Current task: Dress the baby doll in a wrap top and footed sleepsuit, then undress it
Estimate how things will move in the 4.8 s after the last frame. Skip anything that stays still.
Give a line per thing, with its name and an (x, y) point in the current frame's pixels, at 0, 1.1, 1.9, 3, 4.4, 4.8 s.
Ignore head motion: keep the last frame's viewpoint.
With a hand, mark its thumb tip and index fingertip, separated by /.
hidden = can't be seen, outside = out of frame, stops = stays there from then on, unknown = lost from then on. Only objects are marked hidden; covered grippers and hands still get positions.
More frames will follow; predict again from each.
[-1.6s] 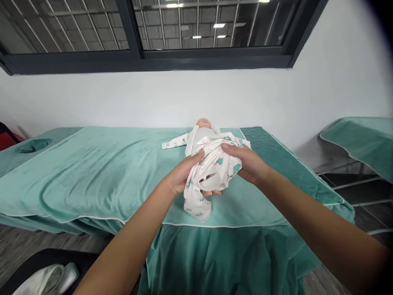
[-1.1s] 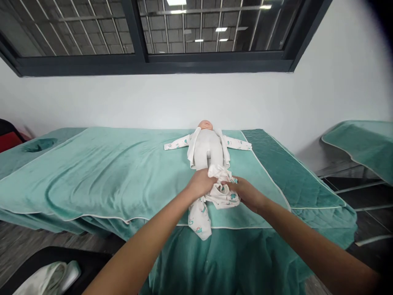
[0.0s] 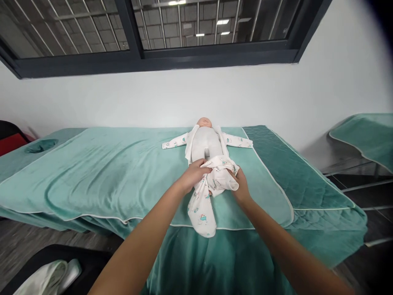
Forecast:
white printed baby pants: (212, 184) (209, 177) (202, 171) (204, 171) (202, 170) (204, 166)
left hand: (213, 171)/(213, 167) (201, 160)/(200, 155) (193, 157)/(190, 154) (195, 159)/(198, 156) (192, 157)/(195, 155) (200, 166)/(200, 154)
right hand: (227, 169)/(227, 167) (224, 163)/(225, 162) (197, 162)/(198, 161) (199, 157)/(199, 156) (201, 167)/(192, 161) (200, 155)/(196, 154)

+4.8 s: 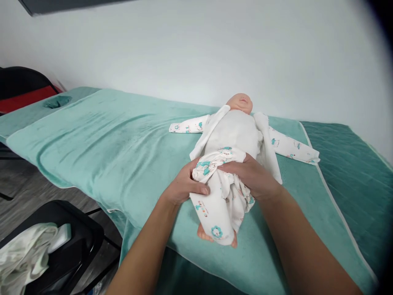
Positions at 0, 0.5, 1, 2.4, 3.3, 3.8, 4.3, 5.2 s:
white printed baby pants: (220, 188) (220, 192) (220, 195) (216, 222) (220, 195) stops
left hand: (211, 192)/(218, 161) (212, 181)/(216, 162) (210, 181)/(213, 161) (199, 234)/(204, 210) (197, 169)/(201, 167) (194, 168)/(194, 163) (197, 197)/(194, 208) (193, 187)/(193, 193)
right hand: (216, 165)/(210, 158) (214, 171)/(204, 161) (209, 175)/(200, 166) (223, 200)/(219, 201) (222, 181)/(220, 180) (216, 193)/(218, 192) (223, 183)/(220, 183) (221, 184)/(220, 185)

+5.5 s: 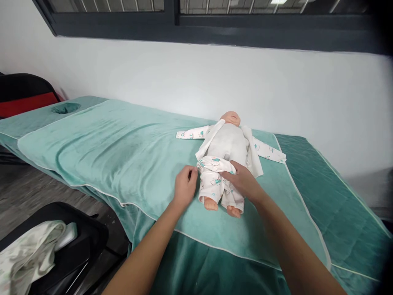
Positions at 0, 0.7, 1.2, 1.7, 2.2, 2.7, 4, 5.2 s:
white printed wrap top: (210, 135) (210, 134) (199, 138) (198, 140) (200, 134) stops
left hand: (196, 168)/(197, 175) (207, 138)/(205, 143) (191, 136)/(187, 138) (181, 147)/(180, 144) (200, 156)/(201, 157) (203, 156)/(199, 162) (208, 157)/(203, 158) (205, 152)/(201, 153)
right hand: (221, 171)/(222, 171) (247, 153)/(249, 154) (260, 150)/(259, 149) (275, 169)/(282, 164) (246, 174)/(243, 172) (244, 176)/(244, 178) (220, 170)/(225, 176) (248, 164)/(248, 164)

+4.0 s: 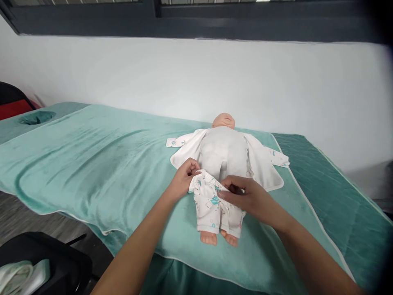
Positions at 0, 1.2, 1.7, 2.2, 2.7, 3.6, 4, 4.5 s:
white printed baby pants: (215, 203) (223, 194) (224, 189) (224, 190) (224, 191) (227, 188) (226, 184) (225, 185)
left hand: (203, 171)/(198, 172) (200, 163)/(195, 165) (202, 162)/(195, 165) (204, 172)/(203, 167) (205, 165)/(206, 165) (216, 153)/(214, 155) (211, 144)/(206, 150) (207, 156)/(205, 152)
right hand: (219, 191)/(226, 197) (252, 177)/(250, 176) (250, 159)/(251, 161) (246, 169)/(249, 172) (242, 172)/(241, 169) (242, 167)/(244, 167) (242, 148)/(244, 153) (244, 156)/(244, 157)

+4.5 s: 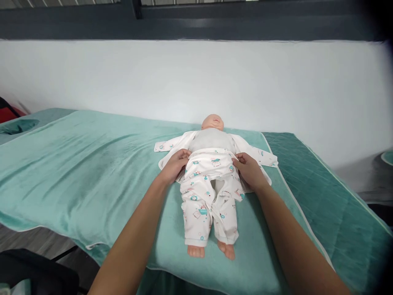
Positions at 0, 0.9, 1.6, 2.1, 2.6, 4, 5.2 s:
left hand: (194, 162)/(192, 158) (192, 164)/(194, 159) (195, 158)/(199, 152) (195, 158)/(198, 156) (190, 148)/(191, 146) (191, 133)/(189, 134) (192, 156)/(199, 153)
right hand: (232, 159)/(233, 160) (229, 164)/(231, 161) (226, 159)/(225, 153) (228, 161)/(227, 157) (234, 155)/(236, 151) (227, 140)/(229, 151) (225, 156)/(221, 155)

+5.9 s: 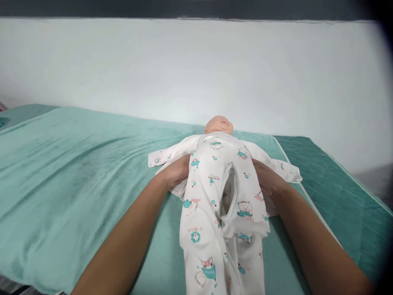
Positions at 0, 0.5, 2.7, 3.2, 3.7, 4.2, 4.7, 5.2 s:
white printed baby pants: (223, 213) (220, 212) (216, 209) (217, 206) (217, 206) (212, 206) (213, 201) (214, 200)
left hand: (208, 170)/(209, 166) (205, 160)/(209, 158) (202, 157)/(205, 152) unknown
right hand: (234, 169)/(230, 162) (234, 169)/(230, 162) (231, 162)/(228, 158) (240, 156)/(233, 156) (239, 155)/(233, 162) (235, 144)/(232, 146) (227, 142)/(230, 148) (225, 134)/(228, 137)

